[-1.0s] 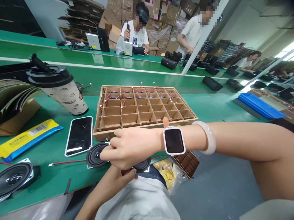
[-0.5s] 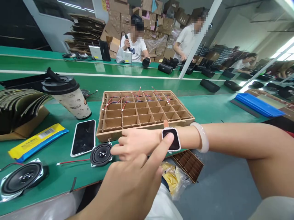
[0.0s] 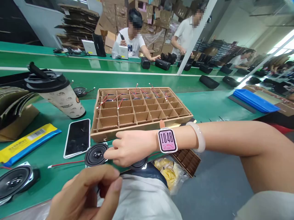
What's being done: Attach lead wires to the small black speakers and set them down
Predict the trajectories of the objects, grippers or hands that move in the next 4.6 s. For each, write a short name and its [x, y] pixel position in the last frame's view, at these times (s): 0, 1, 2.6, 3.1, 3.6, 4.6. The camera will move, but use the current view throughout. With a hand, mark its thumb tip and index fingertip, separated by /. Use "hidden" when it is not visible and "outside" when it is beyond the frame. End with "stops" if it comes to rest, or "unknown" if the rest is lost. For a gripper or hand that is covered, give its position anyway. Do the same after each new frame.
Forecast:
right hand: [113, 158]/[120, 156] [109, 146]/[124, 146] [125, 164]/[125, 162] [113, 174]/[121, 163] [130, 160]/[129, 165] [131, 156]/[130, 163]

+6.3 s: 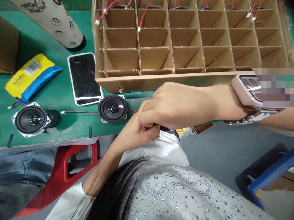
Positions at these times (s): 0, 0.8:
left hand: [157, 130]/[157, 130] [157, 119]/[160, 115]
right hand: [156, 118]/[154, 123] [160, 116]/[157, 117]

